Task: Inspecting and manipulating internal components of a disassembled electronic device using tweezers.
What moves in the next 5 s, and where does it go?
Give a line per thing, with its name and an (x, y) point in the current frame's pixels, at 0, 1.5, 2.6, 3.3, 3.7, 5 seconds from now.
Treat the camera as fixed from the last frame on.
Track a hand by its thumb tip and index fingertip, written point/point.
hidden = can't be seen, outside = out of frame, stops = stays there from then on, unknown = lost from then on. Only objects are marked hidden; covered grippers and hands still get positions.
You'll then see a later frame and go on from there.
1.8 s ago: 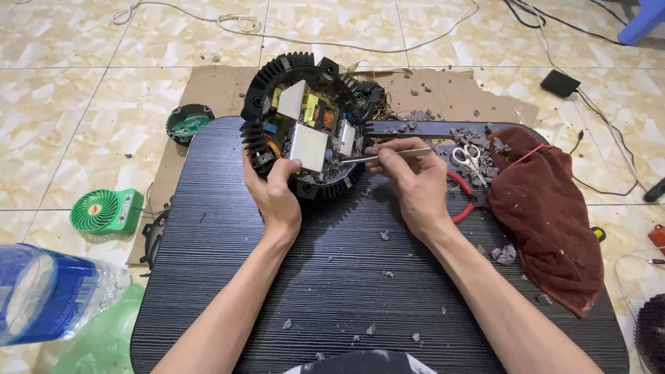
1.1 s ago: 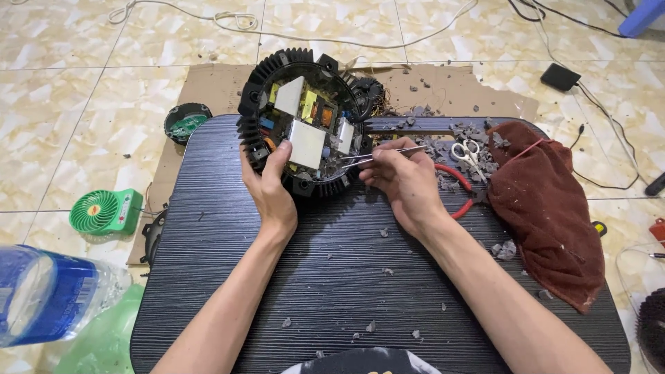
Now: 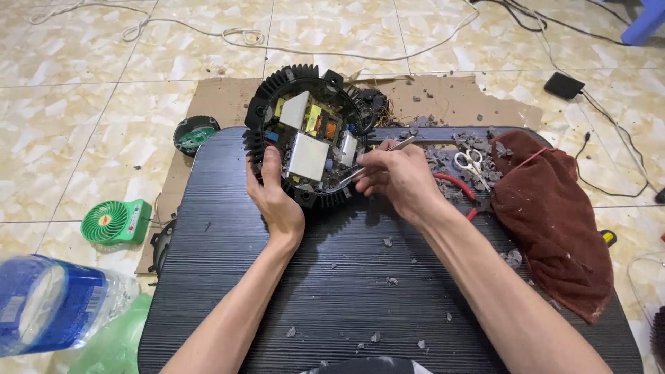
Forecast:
metal tweezers: (376, 163) (387, 170) (381, 179) (383, 181) (391, 175) (372, 197)
left hand: (266, 167)/(262, 153) (269, 162)/(263, 148) (263, 153)/(277, 153) (262, 153)/(276, 150) stops
right hand: (362, 157)/(372, 161) (366, 167)/(371, 172) (354, 179)/(361, 185) (357, 182)/(364, 190) (364, 169)/(373, 177) (377, 209)/(372, 203)

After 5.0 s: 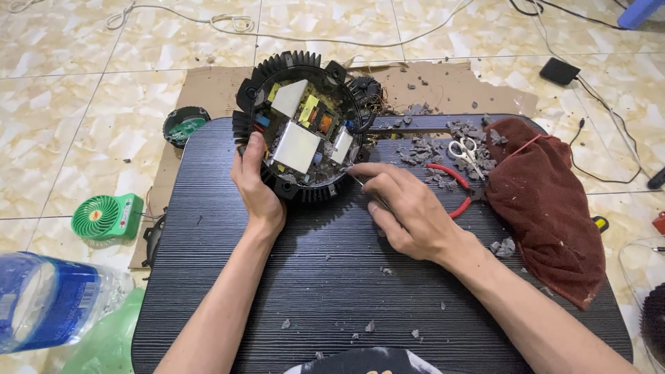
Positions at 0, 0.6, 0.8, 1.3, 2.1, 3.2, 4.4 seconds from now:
metal tweezers: (366, 187) (403, 192) (413, 194) (423, 195) (367, 163) (355, 150) (363, 153)
left hand: (255, 141)/(265, 139) (254, 154)/(259, 151) (252, 153)/(261, 152) (253, 150)/(265, 147) (253, 145)/(263, 149) (275, 154)/(268, 153) (251, 123)/(282, 116)
right hand: (371, 200)/(366, 194) (387, 177)/(395, 171) (396, 165)/(390, 159) (411, 164)/(394, 156) (376, 167)/(373, 157) (348, 152)/(361, 161) (355, 157)/(369, 164)

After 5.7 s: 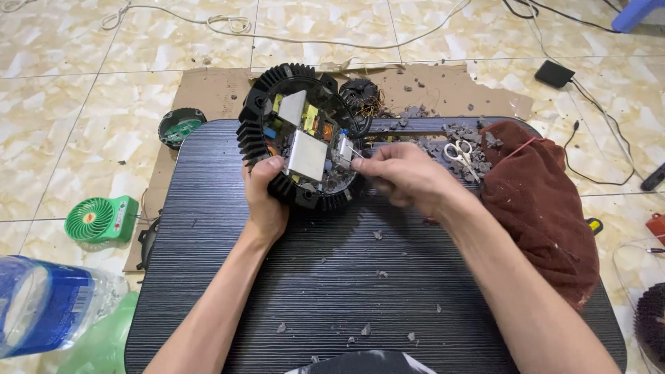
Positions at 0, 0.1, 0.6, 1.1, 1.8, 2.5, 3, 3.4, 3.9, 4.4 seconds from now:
left hand: (282, 169)/(277, 162) (279, 171)/(276, 163) (264, 160)/(277, 161) (259, 159)/(269, 163) (267, 157)/(283, 160) (272, 164)/(282, 163) (268, 164)/(280, 165) stops
right hand: (355, 161)/(371, 173) (352, 159)/(370, 171) (355, 163)/(374, 172) (347, 166)/(367, 175) (341, 168)/(357, 179) (342, 156)/(359, 171) (343, 162)/(357, 175) (359, 155)/(371, 170) (349, 163)/(366, 177) (350, 159)/(372, 173)

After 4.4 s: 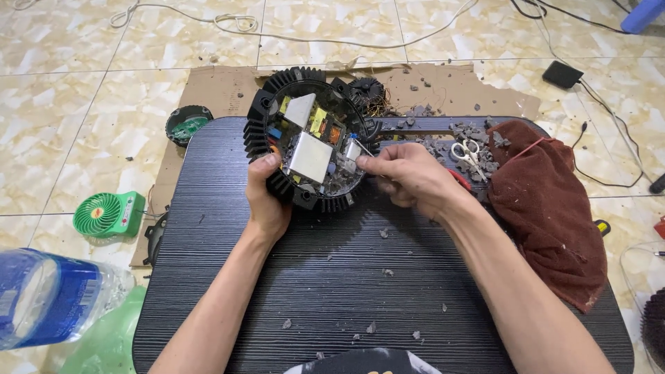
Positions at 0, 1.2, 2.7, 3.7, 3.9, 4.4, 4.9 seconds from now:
left hand: (273, 157)/(283, 164) (268, 159)/(278, 165) (284, 165)/(287, 162) (273, 144)/(296, 133) (274, 147)/(293, 137) (274, 149)/(289, 149) (275, 145)/(288, 147)
right hand: (357, 157)/(378, 171) (357, 162)/(379, 174) (353, 152)/(369, 165) (365, 152)/(378, 165) (367, 160)/(382, 170) (365, 160)/(385, 168) (373, 161)/(391, 168)

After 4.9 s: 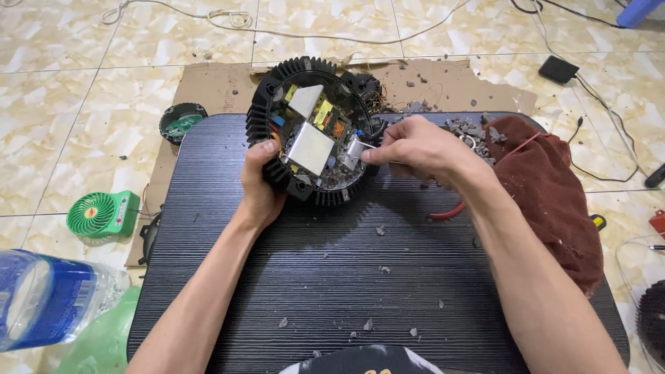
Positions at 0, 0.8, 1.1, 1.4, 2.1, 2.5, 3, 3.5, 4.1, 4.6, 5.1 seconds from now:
left hand: (270, 144)/(283, 146) (270, 146)/(281, 150) (268, 145)/(286, 142) (270, 148)/(287, 140) (270, 149)/(285, 147) (270, 144)/(287, 139) (272, 152)/(284, 149) (292, 159)/(288, 158) (287, 148)/(294, 159) (274, 148)/(277, 163) (275, 149)/(280, 160)
right hand: (370, 159)/(388, 166) (362, 159)/(379, 168) (360, 159)/(375, 169) (361, 158)/(381, 168) (362, 143)/(383, 162) (356, 160)/(384, 169) (357, 160)/(380, 169) (361, 146)/(378, 166) (361, 162)/(385, 171) (366, 165)/(386, 168) (352, 167)/(377, 172)

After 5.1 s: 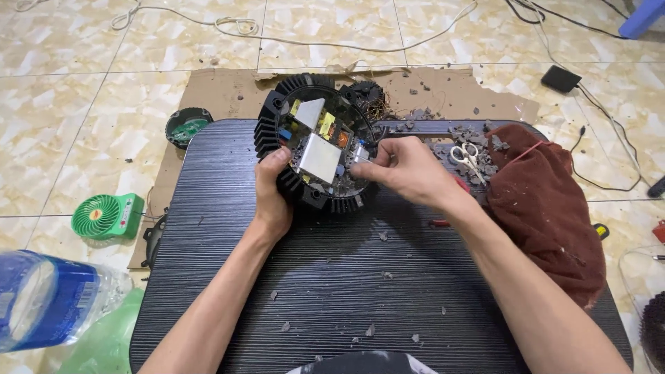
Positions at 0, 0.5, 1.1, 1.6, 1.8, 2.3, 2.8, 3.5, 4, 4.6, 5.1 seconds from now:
left hand: (279, 153)/(284, 164) (282, 161)/(288, 168) (286, 169)/(291, 163) stops

